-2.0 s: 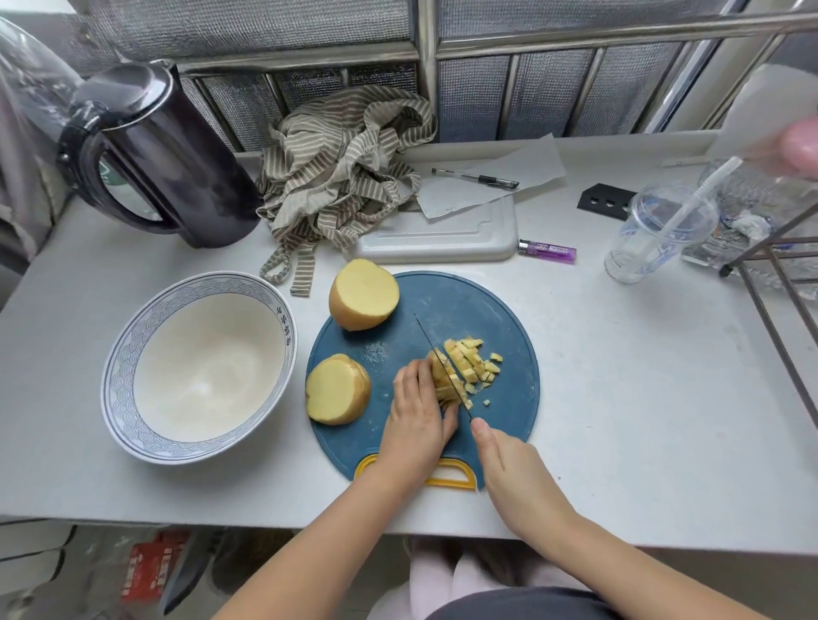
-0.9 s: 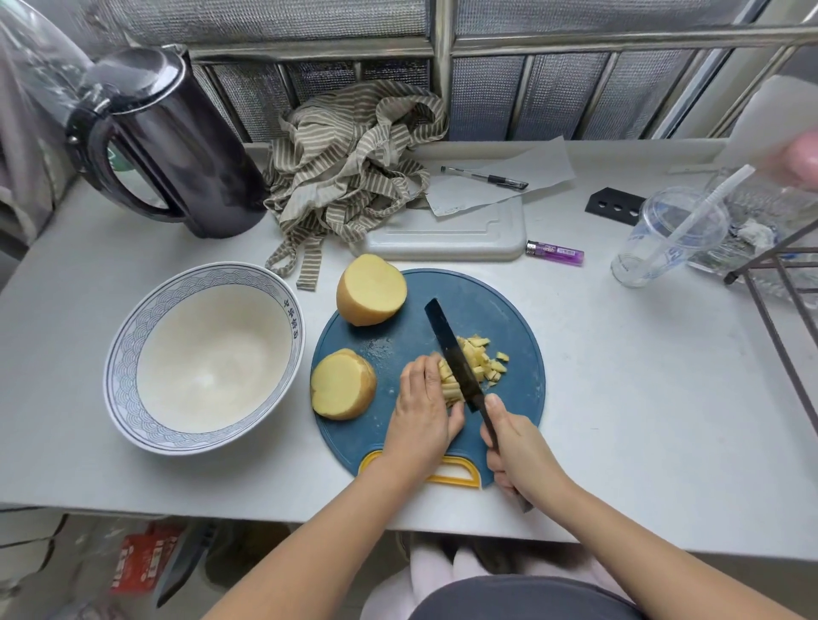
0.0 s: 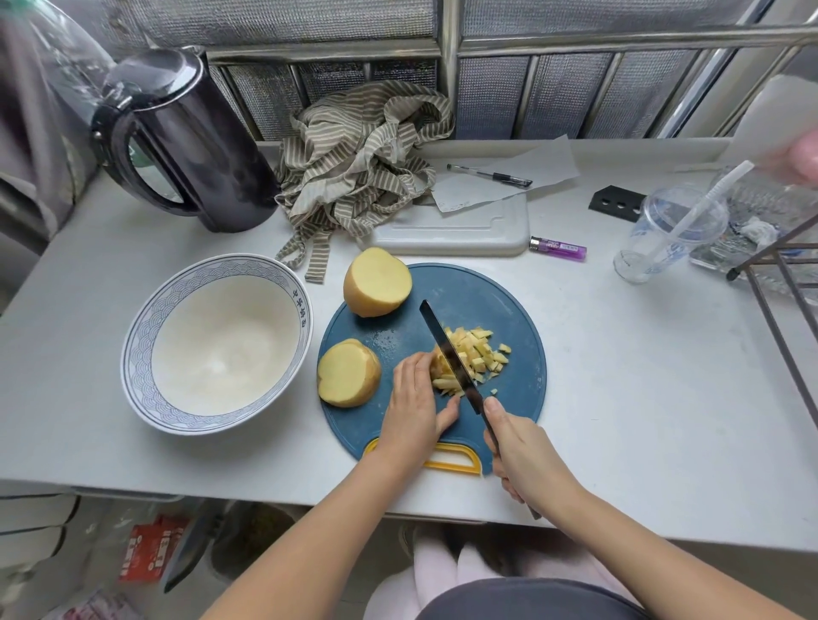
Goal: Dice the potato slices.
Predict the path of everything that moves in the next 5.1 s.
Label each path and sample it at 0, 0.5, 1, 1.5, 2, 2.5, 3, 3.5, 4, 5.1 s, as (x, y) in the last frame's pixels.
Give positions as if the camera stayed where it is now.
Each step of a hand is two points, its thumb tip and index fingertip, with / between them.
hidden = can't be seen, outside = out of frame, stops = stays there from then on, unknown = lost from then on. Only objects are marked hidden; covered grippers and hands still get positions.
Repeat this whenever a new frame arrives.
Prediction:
black kitchen knife: (469, 389) (465, 389) (462, 389) (474, 390) (455, 391) (456, 390) (449, 387) (457, 392) (464, 392) (446, 393)
left hand: (456, 392)/(430, 355) (454, 390)/(437, 358) (452, 390)/(439, 357) (453, 395)/(437, 355) (440, 395)/(428, 363) (443, 389)/(431, 372) (441, 390)/(431, 373) (443, 388)/(432, 373) (430, 390)/(420, 372) (432, 387)/(424, 392)
right hand: (485, 397)/(495, 448) (482, 406)/(490, 453) (478, 400)/(485, 450) (490, 395)/(499, 441) (466, 399)/(477, 453) (467, 393)/(477, 451) (464, 399)/(467, 454) (475, 395)/(481, 445) (480, 403)/(485, 454) (457, 404)/(462, 453)

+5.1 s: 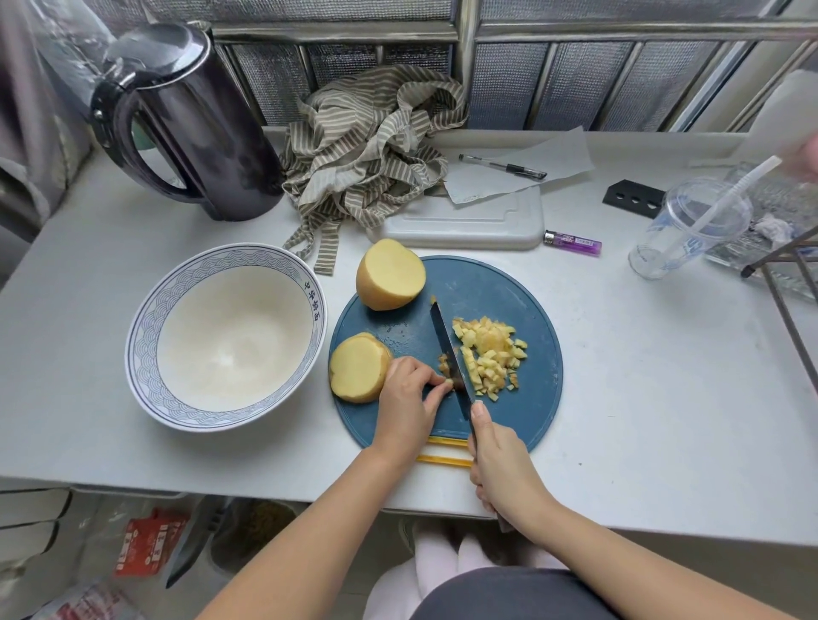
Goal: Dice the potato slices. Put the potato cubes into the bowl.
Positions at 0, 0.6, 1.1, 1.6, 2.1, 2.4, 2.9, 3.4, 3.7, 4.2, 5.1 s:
black kitchen knife: (465, 389) (497, 376) (536, 351) (550, 320) (537, 364) (545, 368) (527, 408) (517, 344) (519, 329) (513, 349) (507, 360)
pile of chopped potato pieces: (488, 354) (488, 354) (488, 354) (488, 354) (488, 354) (488, 354) (488, 354) (493, 319) (494, 303) (490, 312) (490, 312)
stack of potato slices: (360, 367) (360, 367) (360, 367) (360, 367) (360, 367) (360, 367) (375, 363) (371, 360) (369, 360) (376, 364) (381, 363)
left hand: (448, 382)/(440, 388) (457, 373)/(446, 377) (488, 290)/(469, 301) (452, 280)/(464, 283) (537, 332)/(539, 345) (483, 287)/(487, 295) (404, 347)/(383, 322) (407, 378)/(350, 315) (397, 383)/(342, 323) (411, 384)/(356, 337) (419, 383)/(354, 347)
right hand: (476, 400)/(483, 451) (516, 375)/(517, 428) (555, 344)/(553, 404) (582, 342)/(622, 370) (551, 383)/(578, 368) (558, 383)/(604, 393) (535, 396)/(585, 412) (527, 335)/(571, 352) (526, 319)/(568, 339) (520, 347)/(561, 374) (515, 362)/(552, 394)

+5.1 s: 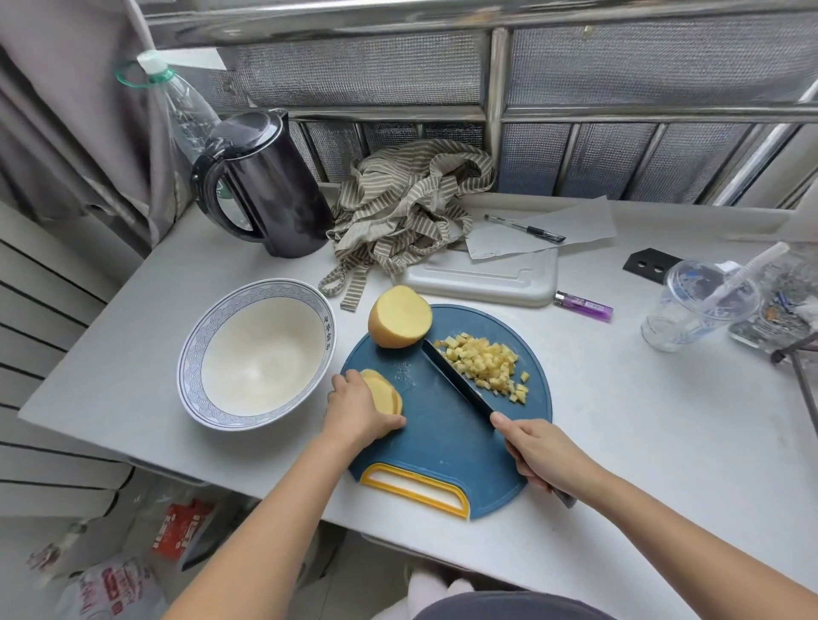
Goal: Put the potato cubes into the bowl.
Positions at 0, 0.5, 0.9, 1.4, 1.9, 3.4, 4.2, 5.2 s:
black kitchen knife: (486, 410) (499, 417) (498, 415) (497, 416) (500, 418) (469, 419) (462, 429) (465, 432)
stack of potato slices: (378, 396) (432, 412) (430, 411) (430, 411) (430, 411) (417, 413) stops
single potato slice: hidden (357, 397) (371, 389) (365, 385) (443, 394) (417, 408) hidden hidden
left hand: (407, 419)/(357, 378) (444, 392)/(407, 353) (381, 407)/(360, 400) (376, 400)/(354, 393) (447, 407)/(440, 367) (413, 446)/(386, 387) (439, 418)/(396, 372) (435, 416)/(414, 394)
right hand: (493, 414)/(525, 451) (506, 421)/(538, 463) (505, 420)/(537, 461) (502, 420)/(535, 460) (504, 420)/(535, 461) (471, 416)/(508, 449) (466, 428)/(495, 473) (473, 439)/(501, 482)

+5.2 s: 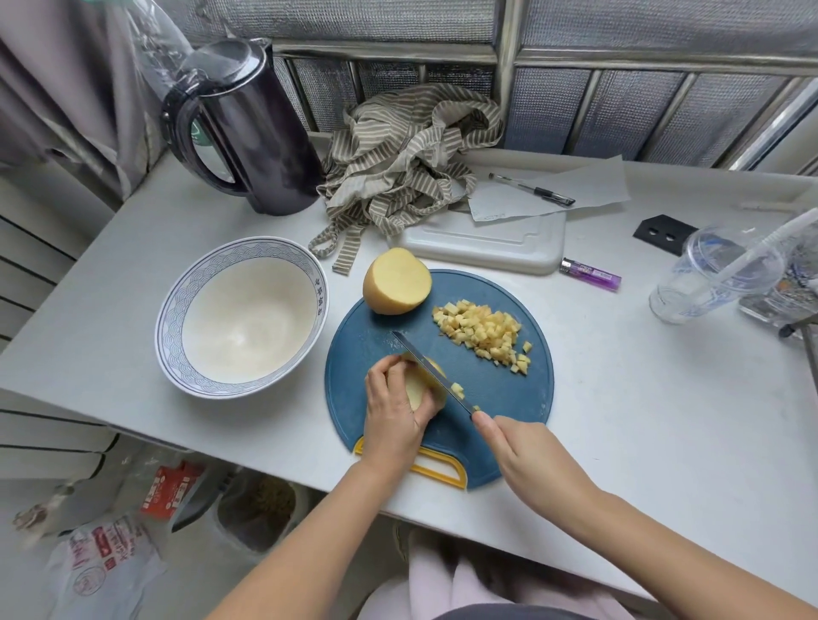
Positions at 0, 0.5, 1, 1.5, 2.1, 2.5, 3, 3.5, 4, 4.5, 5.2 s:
black kitchen knife: (467, 404) (495, 381) (495, 380) (472, 399) (461, 408) (458, 409) (457, 404) (456, 394) (455, 407) (452, 406) (452, 399)
stack of potato slices: (419, 386) (427, 402) (427, 402) (421, 388) stops
left hand: (434, 386)/(411, 363) (497, 355)/(492, 374) (510, 342)/(503, 360) (428, 397)/(419, 379) (430, 399)/(421, 374) (429, 401)/(418, 382) (430, 399)/(419, 378) stops
right hand: (475, 412)/(503, 455) (497, 389)/(531, 405) (493, 392)/(529, 406) (480, 409)/(511, 449) (471, 415)/(500, 457) (463, 420)/(482, 457) (466, 407)/(492, 452) (465, 395)/(487, 441) (465, 412)/(489, 459) (459, 406)/(483, 452) (462, 400)/(485, 449)

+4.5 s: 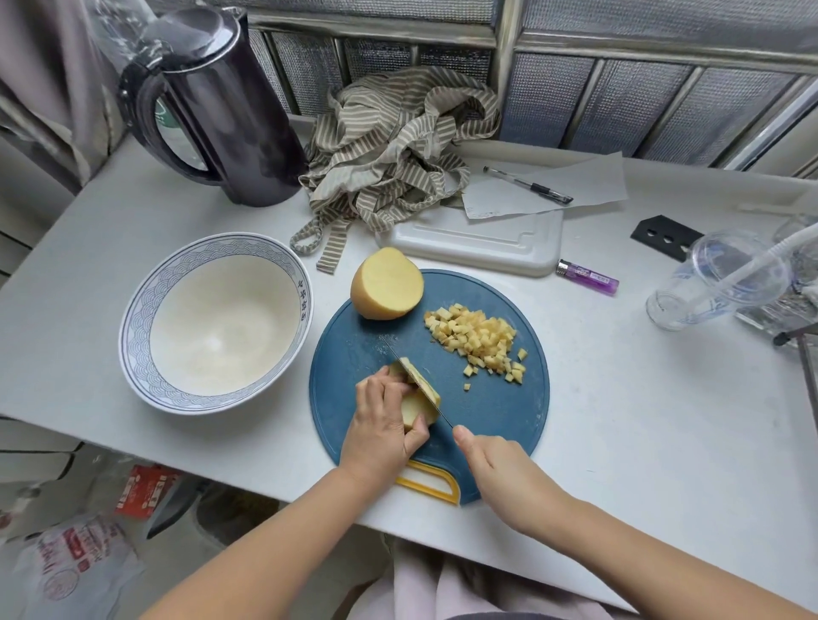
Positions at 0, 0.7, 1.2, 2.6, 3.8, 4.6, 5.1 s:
left hand: (421, 412)/(406, 388) (421, 411)/(406, 385) (420, 411)/(401, 389) (421, 414)/(401, 382) (417, 414)/(399, 390) (416, 413)/(399, 388) (396, 387)/(361, 395)
right hand: (454, 422)/(480, 471) (458, 416)/(482, 469) (465, 437)/(491, 487) (454, 413)/(479, 460) (446, 413)/(463, 468) (454, 423)/(468, 476) (459, 423)/(482, 480)

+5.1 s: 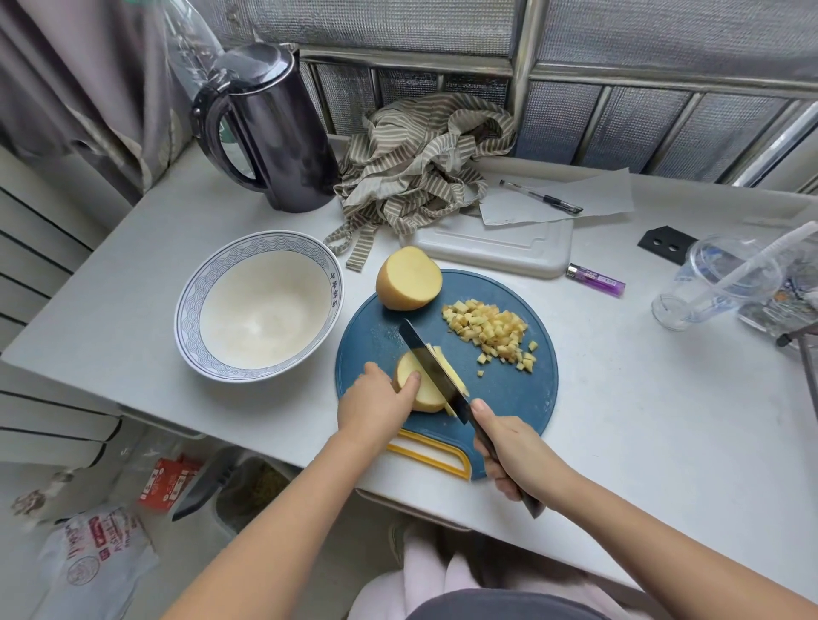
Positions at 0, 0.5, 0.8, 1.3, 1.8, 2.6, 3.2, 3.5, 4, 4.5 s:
black kitchen knife: (460, 405) (455, 404) (454, 406) (444, 400) (442, 397) (440, 395) (432, 395) (433, 391) (443, 411) (442, 411)
left hand: (414, 370)/(382, 379) (417, 370)/(398, 404) (418, 371)/(398, 407) (413, 373)/(398, 401) (414, 374)/(397, 402) (413, 371)/(395, 403) (403, 385)/(398, 404) (410, 373)/(396, 408) (408, 379)/(397, 416) (410, 376)/(397, 405)
right hand: (471, 396)/(491, 448) (466, 398)/(486, 449) (466, 399)/(486, 454) (455, 404)/(476, 452) (450, 397)/(469, 446) (450, 391)/(466, 438) (436, 389)/(452, 438) (440, 382)/(456, 429) (453, 404)/(467, 458) (449, 401)/(465, 453)

